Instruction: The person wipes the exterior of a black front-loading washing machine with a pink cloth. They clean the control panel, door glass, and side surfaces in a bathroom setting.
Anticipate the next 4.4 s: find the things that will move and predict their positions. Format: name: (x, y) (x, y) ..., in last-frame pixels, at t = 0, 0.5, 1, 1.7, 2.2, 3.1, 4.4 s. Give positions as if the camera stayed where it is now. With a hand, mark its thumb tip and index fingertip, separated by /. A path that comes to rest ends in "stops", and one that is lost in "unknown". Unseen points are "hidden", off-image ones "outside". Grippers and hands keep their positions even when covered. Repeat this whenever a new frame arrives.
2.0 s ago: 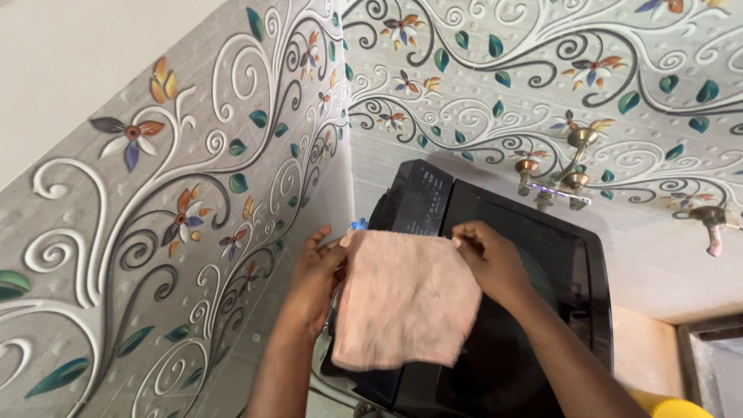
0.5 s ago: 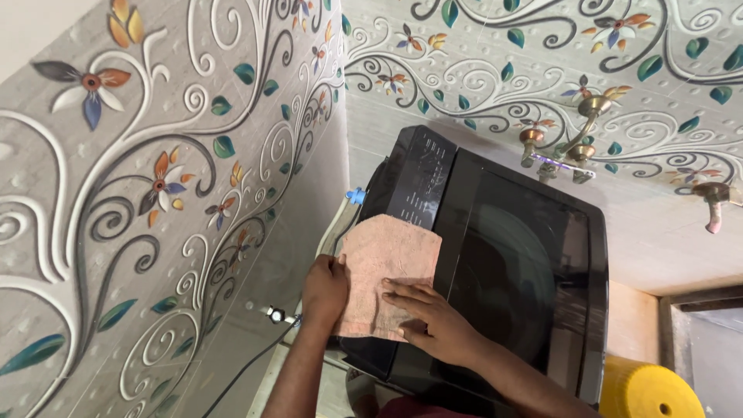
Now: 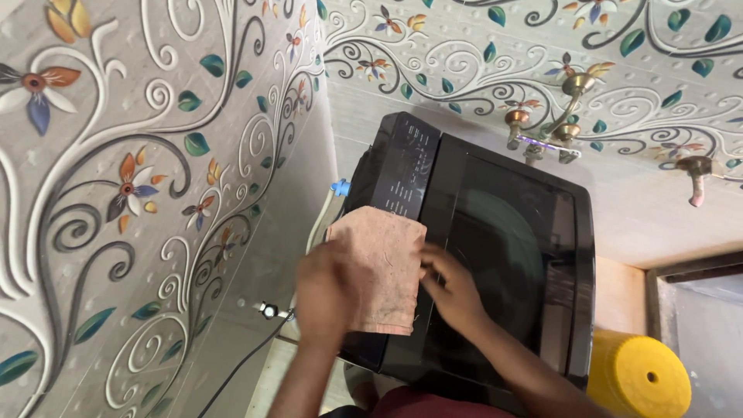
pink cloth: (376, 269) (369, 281) (404, 174) (403, 167) (352, 280) (379, 204) (327, 316)
left hand: (360, 267)/(340, 242) (384, 295)/(358, 245) (412, 181)/(395, 136) (402, 175)/(382, 143) (340, 296)/(330, 259) (382, 202)/(353, 198) (323, 328)/(318, 325)
right hand: (420, 277)/(413, 257) (433, 242)/(446, 224) (429, 245)/(443, 225) (429, 245)/(442, 225) (432, 243)/(444, 222) stops

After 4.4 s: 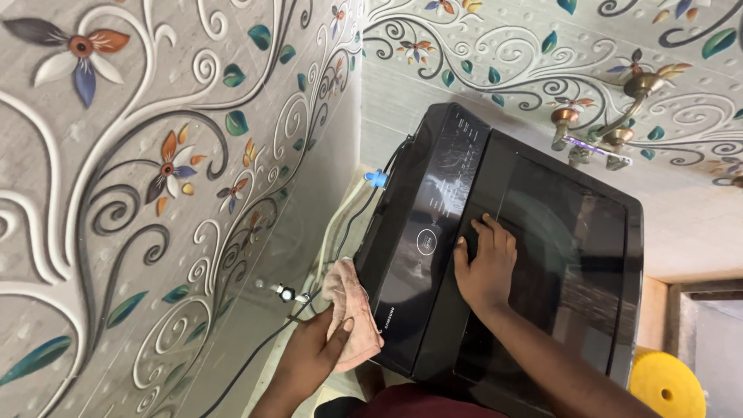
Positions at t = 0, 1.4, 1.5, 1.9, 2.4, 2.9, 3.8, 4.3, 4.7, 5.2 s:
pink cloth: (352, 313) (346, 290) (352, 278) (374, 220) (374, 207) (372, 224) (371, 219) (406, 152) (406, 148) (414, 126)
left hand: (348, 326)/(341, 321) (357, 268)/(360, 262) (361, 260)/(360, 258) (381, 212)/(380, 217) (378, 213)/(377, 218) (374, 215)/(375, 216) (371, 211)/(383, 209) (421, 149)/(419, 156) (415, 124)/(404, 140) (425, 119)/(420, 129)
right hand: (461, 243)/(475, 222) (463, 252)/(478, 233) stops

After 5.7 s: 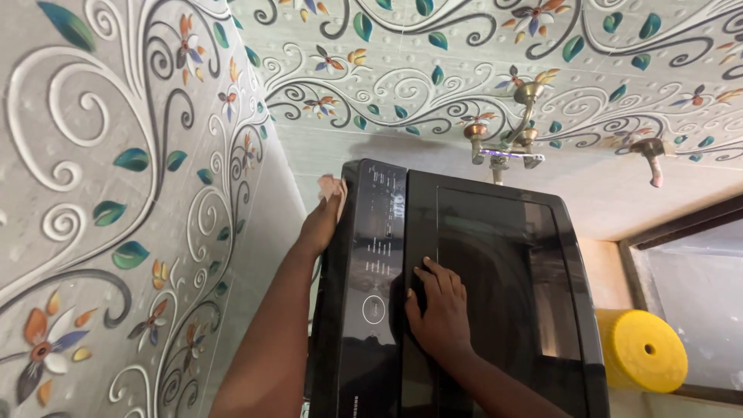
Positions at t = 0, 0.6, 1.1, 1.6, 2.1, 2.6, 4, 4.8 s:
pink cloth: (333, 194) (321, 258) (303, 358) (326, 268) (305, 381) (333, 389) (378, 412) (358, 281)
left hand: (336, 191)/(332, 196) (318, 268)/(321, 272) (310, 367)/(314, 356) (321, 268)/(329, 268) (288, 376)/(309, 362) outside/(338, 406) (396, 406)/(357, 374) (367, 237)/(338, 202)

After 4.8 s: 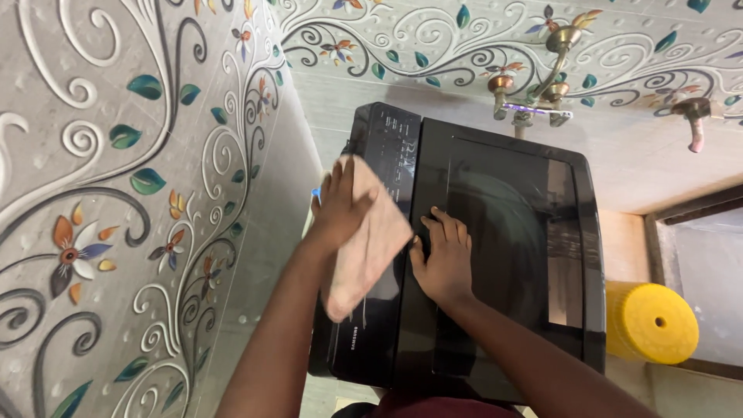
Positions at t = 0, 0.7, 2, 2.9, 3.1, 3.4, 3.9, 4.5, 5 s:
pink cloth: (363, 238) (353, 285) (359, 247) (307, 341) stops
left hand: (375, 194)/(348, 157) (357, 254)/(338, 214) (363, 212)/(353, 181) (306, 299)/(318, 272) (302, 294)/(323, 274) (306, 294)/(322, 274) (304, 294)/(320, 270) (312, 301)/(320, 274) (305, 293)/(322, 273)
right hand: (418, 242)/(426, 220) (420, 240)/(427, 219) (423, 238)/(429, 216) (346, 337)/(360, 339) (345, 336)/(352, 339) (349, 338)/(351, 341) (352, 342)/(358, 348) (357, 345)/(356, 345) (349, 345)/(361, 350)

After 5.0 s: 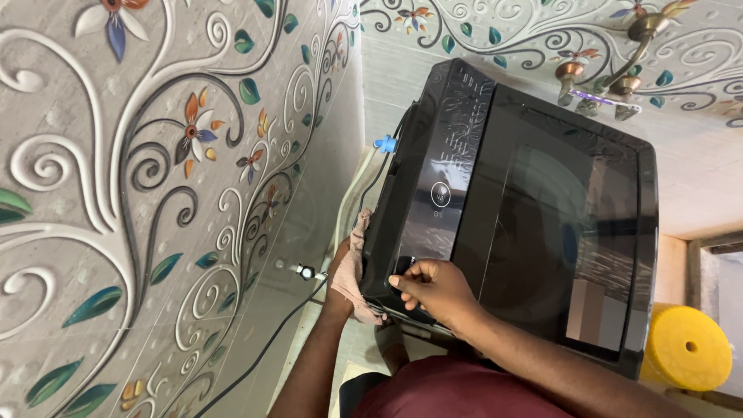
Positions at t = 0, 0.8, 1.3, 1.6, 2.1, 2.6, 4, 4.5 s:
right hand: (394, 279)/(402, 287) (398, 279)/(406, 288) (399, 279)/(407, 287) (396, 278)/(405, 285) (393, 279)/(408, 289) (385, 280)/(412, 276) (387, 278)/(389, 232) (386, 266)/(393, 234)

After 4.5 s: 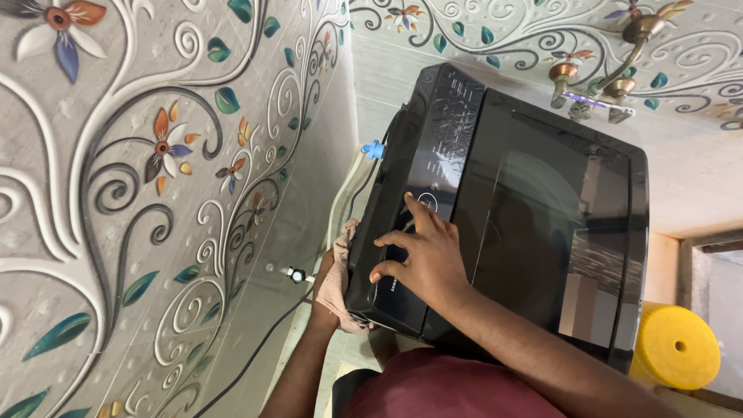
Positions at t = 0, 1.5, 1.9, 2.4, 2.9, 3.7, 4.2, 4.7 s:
pink cloth: (334, 282) (388, 240) (394, 225) (387, 275) (422, 295) (487, 291) (520, 302) (569, 325)
left hand: (340, 239)/(357, 228) (418, 214)/(393, 182) (423, 200)/(397, 164) (431, 276)/(409, 228) (499, 311)/(469, 258) (565, 311)/(535, 258) (596, 329)/(569, 279) (656, 357)/(628, 311)
right hand: (373, 278)/(382, 245) (495, 262)/(500, 238) (492, 260)/(496, 237) (493, 258)/(494, 236) (576, 250)/(565, 233) (666, 311)/(658, 296) (682, 346)/(675, 331) (700, 388)/(692, 373)

